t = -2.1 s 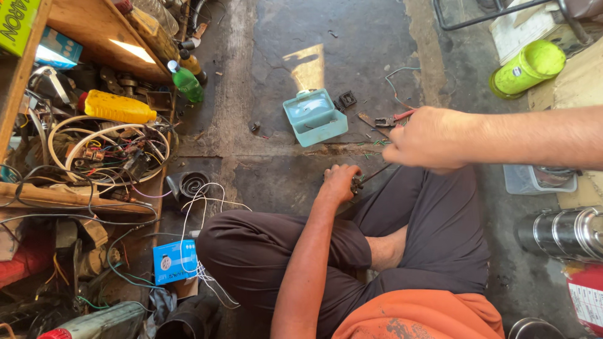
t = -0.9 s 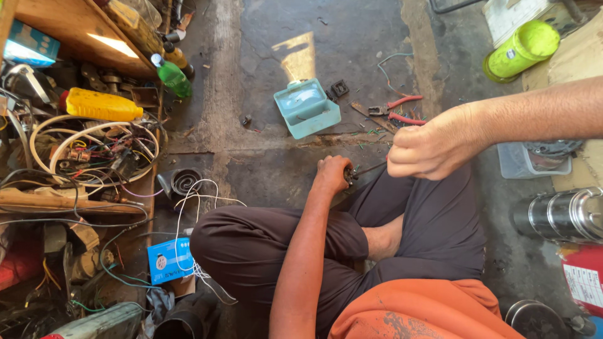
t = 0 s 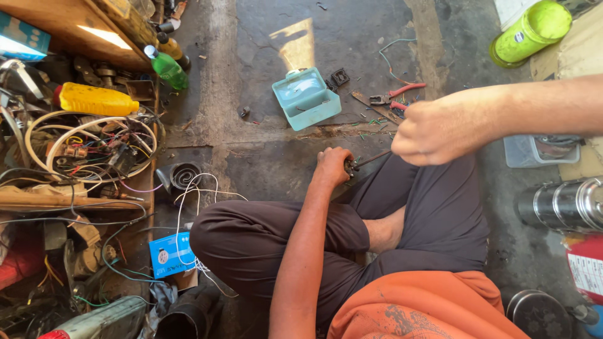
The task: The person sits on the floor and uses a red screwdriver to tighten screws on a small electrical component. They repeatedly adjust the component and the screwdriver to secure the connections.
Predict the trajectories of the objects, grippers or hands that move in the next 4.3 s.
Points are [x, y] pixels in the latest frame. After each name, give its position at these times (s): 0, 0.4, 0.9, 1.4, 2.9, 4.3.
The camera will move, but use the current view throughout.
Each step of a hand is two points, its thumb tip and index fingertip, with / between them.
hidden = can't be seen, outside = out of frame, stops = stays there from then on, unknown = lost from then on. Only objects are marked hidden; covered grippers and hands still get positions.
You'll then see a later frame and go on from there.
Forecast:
red-handled screwdriver: [388, 153] [398, 148] [388, 157] [401, 144] [378, 159] [394, 132]
left hand: [346, 175]/[350, 160] [346, 174]/[351, 160] [345, 173]/[351, 160] [348, 177]/[353, 160] [356, 173]/[354, 166] [332, 166]/[345, 156]
right hand: [433, 144]/[421, 135] [411, 137]/[433, 138] [438, 151]/[431, 141] [411, 130]/[440, 134] [417, 154]/[413, 144] [449, 73]/[423, 101]

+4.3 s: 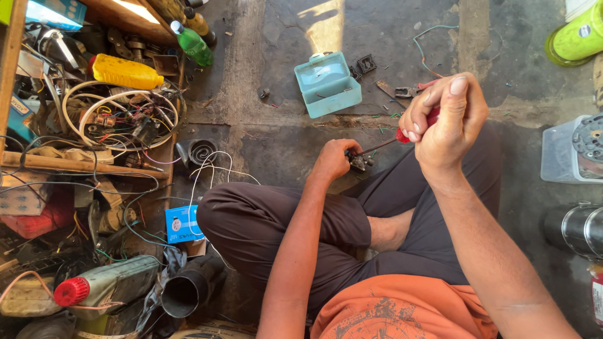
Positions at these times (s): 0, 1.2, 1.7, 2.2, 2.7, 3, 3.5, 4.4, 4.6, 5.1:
red-handled screwdriver: [397, 138] [387, 143] [386, 140] [385, 136] [381, 138] [381, 138] [377, 143] [382, 140] stops
right hand: [463, 81]/[434, 108] [382, 121]/[404, 96] [394, 121]/[405, 98] [387, 110]/[394, 89] [387, 112]/[391, 89] [386, 113]/[390, 95] [383, 119]/[384, 102] [398, 124]/[398, 81] [389, 123]/[390, 88] [393, 123]/[397, 87]

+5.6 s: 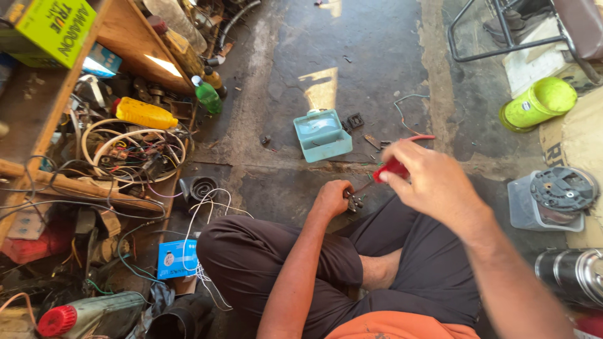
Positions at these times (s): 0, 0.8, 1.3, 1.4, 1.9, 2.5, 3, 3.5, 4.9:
red-handled screwdriver: [376, 179] [378, 176] [369, 182] [372, 182] [383, 182] [376, 179] [371, 178] [382, 182] [359, 189]
left hand: [346, 197]/[351, 191] [349, 208]/[351, 197] [348, 200]/[350, 195] [349, 200]/[350, 195] [353, 203]/[350, 195] [349, 212]/[352, 194] stops
right hand: [378, 176]/[384, 158] [391, 177]/[388, 167] [401, 176]/[383, 169] [404, 179]/[387, 172] [405, 187]/[394, 165] [391, 180]/[386, 173] [396, 178]/[381, 167] [392, 174]/[396, 166] [403, 185]/[397, 178]

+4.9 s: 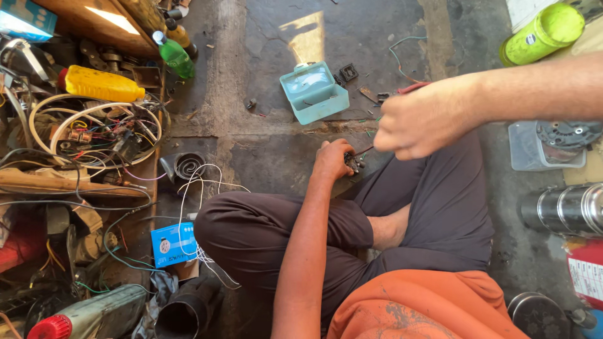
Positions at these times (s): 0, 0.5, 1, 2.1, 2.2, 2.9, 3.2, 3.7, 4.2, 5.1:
red-handled screwdriver: [371, 148] [390, 133] [370, 148] [375, 141] [381, 133] [379, 145] [386, 136] [397, 116] [384, 116] [382, 123]
black electrical component with brass rings: [354, 162] [354, 163] [354, 162] [354, 163] [354, 162] [355, 163] [354, 162] [353, 160] [357, 159] [334, 160]
small black square plastic housing: [348, 73] [348, 73] [348, 73] [348, 73] [348, 73] [348, 73] [348, 73] [348, 73] [348, 73] [362, 77]
left hand: [349, 175]/[352, 154] [351, 175]/[353, 154] [350, 174]/[352, 154] [349, 174]/[352, 153] [349, 175]/[352, 153] [350, 175]/[353, 154] [348, 175]/[352, 153] [354, 174]/[348, 144] [363, 168]/[339, 136] [309, 159]/[332, 147]
right hand: [422, 138]/[414, 131] [398, 120]/[417, 118] [411, 142]/[406, 133] [411, 137]/[399, 131] [398, 131]/[391, 122] [423, 139]/[415, 130] [417, 133]/[403, 130] [417, 116]/[412, 91] [407, 119]/[405, 108] [368, 75]/[367, 73]

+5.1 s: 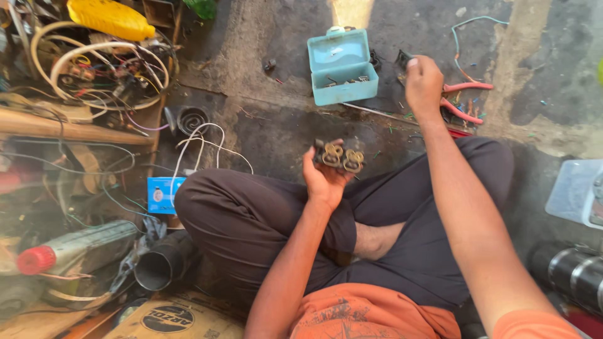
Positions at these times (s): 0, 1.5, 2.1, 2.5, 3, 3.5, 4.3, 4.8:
black electrical component with brass rings: [338, 156] [342, 147] [346, 145] [361, 142] [368, 144] [347, 142] [341, 141] [339, 145]
small black square plastic housing: [403, 61] [365, 154] [366, 155] [384, 144] [390, 146] [364, 158] [356, 155] [349, 158]
left hand: [311, 148]/[340, 141] [318, 140]/[346, 135] [351, 143]/[350, 136] [372, 160]/[362, 133] [377, 164]/[360, 126] [358, 156]/[344, 137] [346, 152]/[328, 140] [335, 156]/[332, 146]
right hand: [410, 62]/[411, 58] [361, 166]/[370, 143] [361, 164]/[371, 142] [382, 158]/[387, 128] [385, 160]/[386, 133] [365, 157]/[368, 145] [402, 106]/[406, 103] [376, 140]/[372, 133]

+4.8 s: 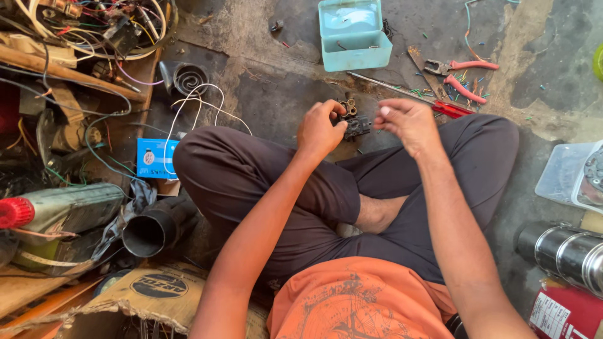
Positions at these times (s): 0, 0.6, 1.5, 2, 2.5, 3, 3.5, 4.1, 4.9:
black electrical component with brass rings: [348, 113] [347, 114] [346, 119] [346, 120] [346, 120] [348, 121] [354, 124] stops
small black square plastic housing: [357, 127] [358, 130] [357, 136] [356, 139] [351, 139] [360, 133] hidden hidden hidden
left hand: [343, 125]/[340, 114] [353, 133]/[348, 121] [354, 134]/[346, 127] [354, 134]/[343, 130] [352, 135]/[341, 129] [352, 134]/[341, 129] [350, 144]/[358, 110] [359, 143]/[362, 112] [355, 140]/[361, 117]
right hand: [386, 110]/[381, 104] [365, 119]/[362, 115] [361, 126]/[359, 121] [358, 127]/[358, 119] [354, 127]/[361, 127] [370, 106]/[373, 99] [361, 115]/[363, 107] [379, 128]/[376, 123] [370, 137]/[368, 131]

